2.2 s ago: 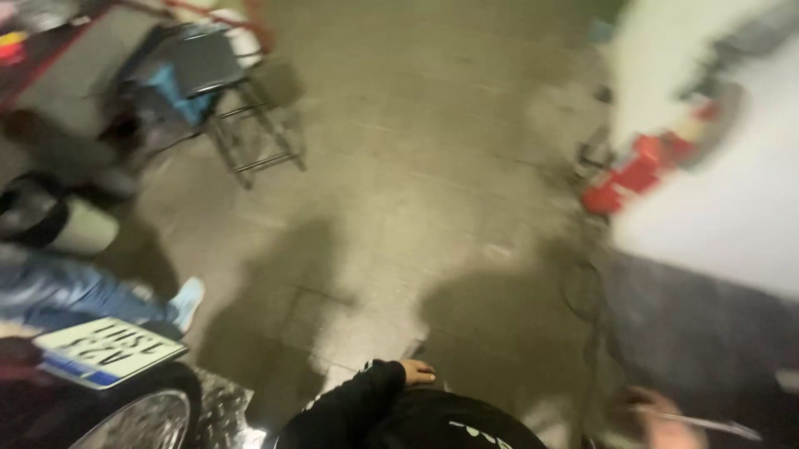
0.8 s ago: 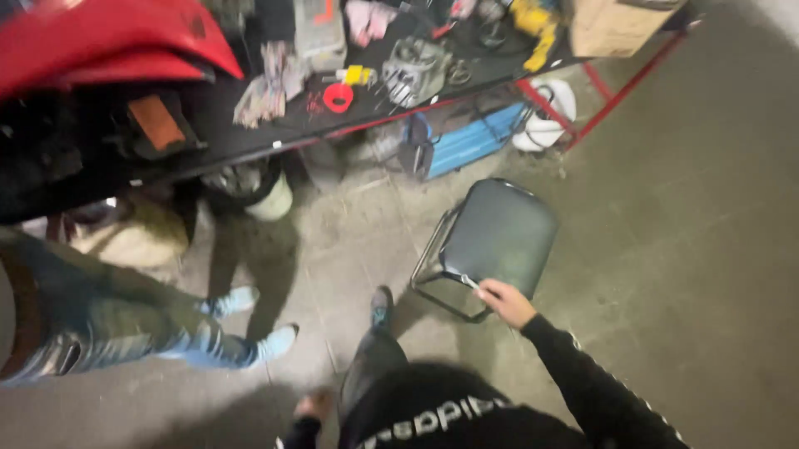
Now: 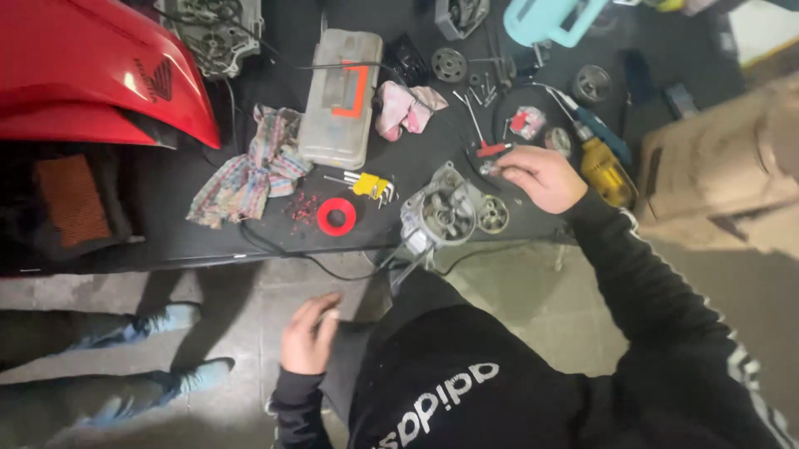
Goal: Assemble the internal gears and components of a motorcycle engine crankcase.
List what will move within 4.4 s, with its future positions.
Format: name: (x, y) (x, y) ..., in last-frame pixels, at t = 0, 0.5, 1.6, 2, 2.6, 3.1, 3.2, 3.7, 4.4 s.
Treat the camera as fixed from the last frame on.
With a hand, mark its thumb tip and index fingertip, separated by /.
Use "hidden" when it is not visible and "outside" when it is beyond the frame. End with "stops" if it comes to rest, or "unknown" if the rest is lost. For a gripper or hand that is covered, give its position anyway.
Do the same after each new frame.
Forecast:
silver combination wrench: (518, 168) (537, 172) (446, 139) (444, 146) (444, 155) (438, 155) (437, 155) (431, 155) (436, 150)
left hand: (333, 312)/(334, 297) (445, 273)/(429, 245) (450, 192)/(447, 173) (454, 187)/(448, 181) (450, 192)/(450, 188) (443, 197)/(446, 187) (443, 198)/(446, 183) (447, 191)/(448, 181) (456, 187)/(453, 184)
right hand: (508, 178)/(499, 171) (516, 176)/(509, 168) (464, 169)/(456, 161) (463, 171)/(451, 166) (462, 173)/(449, 171) (454, 179)/(445, 172) (454, 176)/(446, 169) (442, 161)/(426, 148) (450, 166)/(439, 140)

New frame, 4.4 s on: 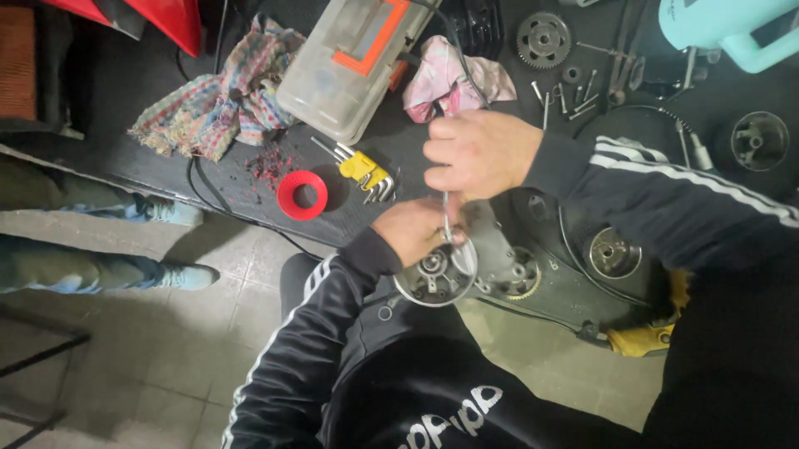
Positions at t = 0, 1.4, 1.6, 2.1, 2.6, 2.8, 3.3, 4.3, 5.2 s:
silver combination wrench: (446, 187) (448, 202) (445, 208) (435, 203) (434, 212) (438, 206) (437, 197) (441, 193) (464, 222)
grey metal crankcase half: (447, 259) (454, 275) (439, 278) (413, 259) (410, 260) (411, 260) (423, 250) (414, 269) (405, 270)
left hand: (459, 238)/(458, 229) (379, 297)/(373, 262) (354, 281)/(353, 258) (330, 245)/(339, 214) (329, 233)/(343, 205) (326, 247)/(341, 209) (426, 252)/(414, 222) (429, 246)/(402, 225) (424, 245)/(400, 231)
right hand: (457, 216)/(454, 176) (457, 236)/(454, 196) (449, 236)/(451, 195) (431, 225)/(440, 193) (436, 238)/(444, 206) (441, 235)/(449, 200) (436, 228)/(450, 191) (427, 218)/(455, 189) (428, 224)/(468, 226)

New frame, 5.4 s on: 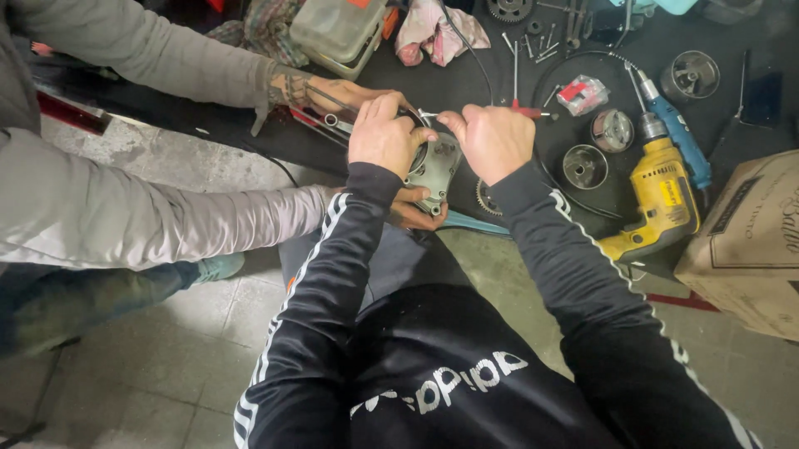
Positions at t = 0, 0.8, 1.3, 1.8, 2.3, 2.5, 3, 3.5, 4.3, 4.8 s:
silver combination wrench: (466, 116) (484, 77) (508, 117) (490, 97) (449, 74) (450, 75) (468, 95) (474, 112) (475, 117) (480, 122)
grey metal crankcase half: (415, 162) (427, 179) stops
small metal hex key: hidden (424, 108) (427, 118) (435, 119) (428, 121) (426, 120) (432, 124) (432, 136) (427, 129) (429, 126)
right hand: (440, 118)/(470, 131) (462, 93)/(472, 83) (471, 124)/(473, 122) (481, 112)/(486, 104) (454, 98)/(455, 84) (452, 99)/(458, 79) (459, 114)/(481, 93) (460, 125)/(482, 114) (456, 127)/(476, 126) (455, 131)/(480, 128)

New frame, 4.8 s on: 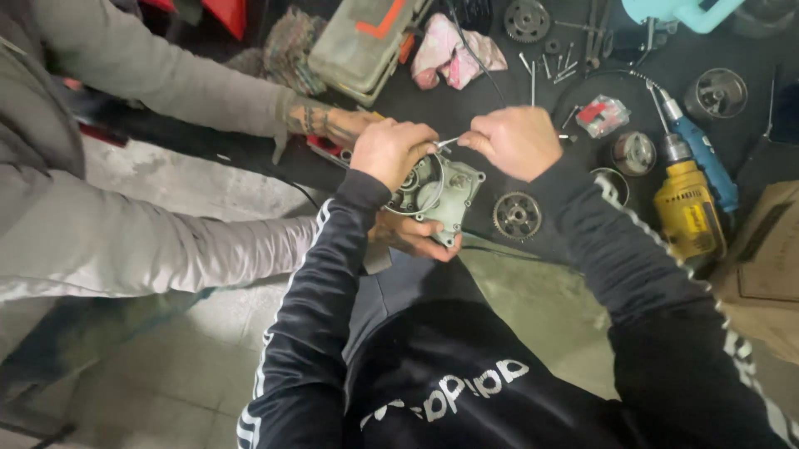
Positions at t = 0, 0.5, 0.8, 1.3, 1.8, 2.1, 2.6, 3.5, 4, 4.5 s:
silver combination wrench: (484, 133) (474, 103) (454, 92) (469, 101) (478, 128) (481, 126) (462, 111) (446, 186) (421, 183) (445, 173)
small metal hex key: (433, 138) (435, 135) (432, 134) hidden hidden hidden hidden hidden hidden (413, 138)
left hand: (435, 149)/(432, 142) (431, 144)/(426, 136) (431, 143)/(430, 130) (429, 138)/(431, 125) (422, 136)/(429, 126) (422, 139)/(427, 131) (416, 145)/(420, 136) (417, 141)/(411, 134) (414, 141)/(412, 136) (402, 137)/(397, 136)
right hand: (460, 143)/(485, 139) (465, 125)/(482, 105) (454, 117)/(464, 90) (458, 121)/(479, 103) (462, 132)/(486, 121) (473, 132)/(484, 123) (463, 127)/(465, 118) (439, 189)/(428, 183) (416, 179)/(413, 178) (429, 168)/(428, 168)

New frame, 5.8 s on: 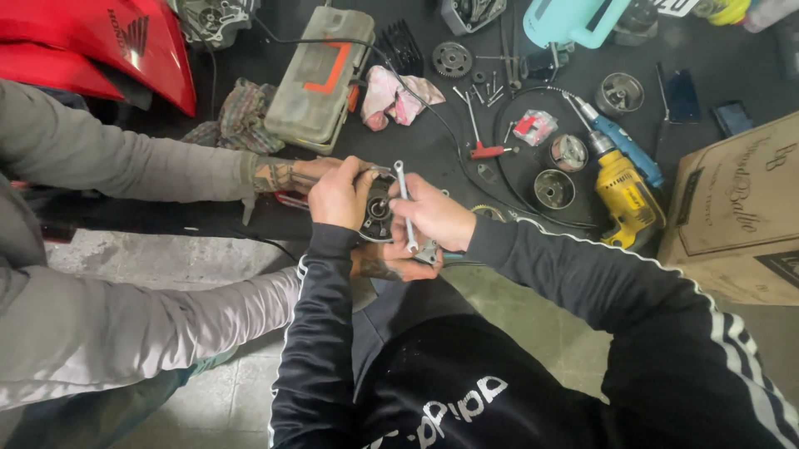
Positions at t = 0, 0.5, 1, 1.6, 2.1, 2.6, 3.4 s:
silver combination wrench: (406, 206) (394, 201) (407, 171) (367, 178) (460, 163) (463, 139) (463, 139)
left hand: (373, 170)/(364, 170) (372, 170)/(364, 169) (373, 172)/(367, 167) (364, 175)/(363, 167) (371, 211)/(382, 180) (349, 169)/(370, 187) (396, 214)/(422, 226)
right hand: (389, 204)/(386, 195) (384, 210)/(377, 197) (406, 180)/(397, 174) (369, 174)/(371, 164) (452, 175)/(459, 159) (474, 191)/(473, 183) (497, 256)/(490, 245)

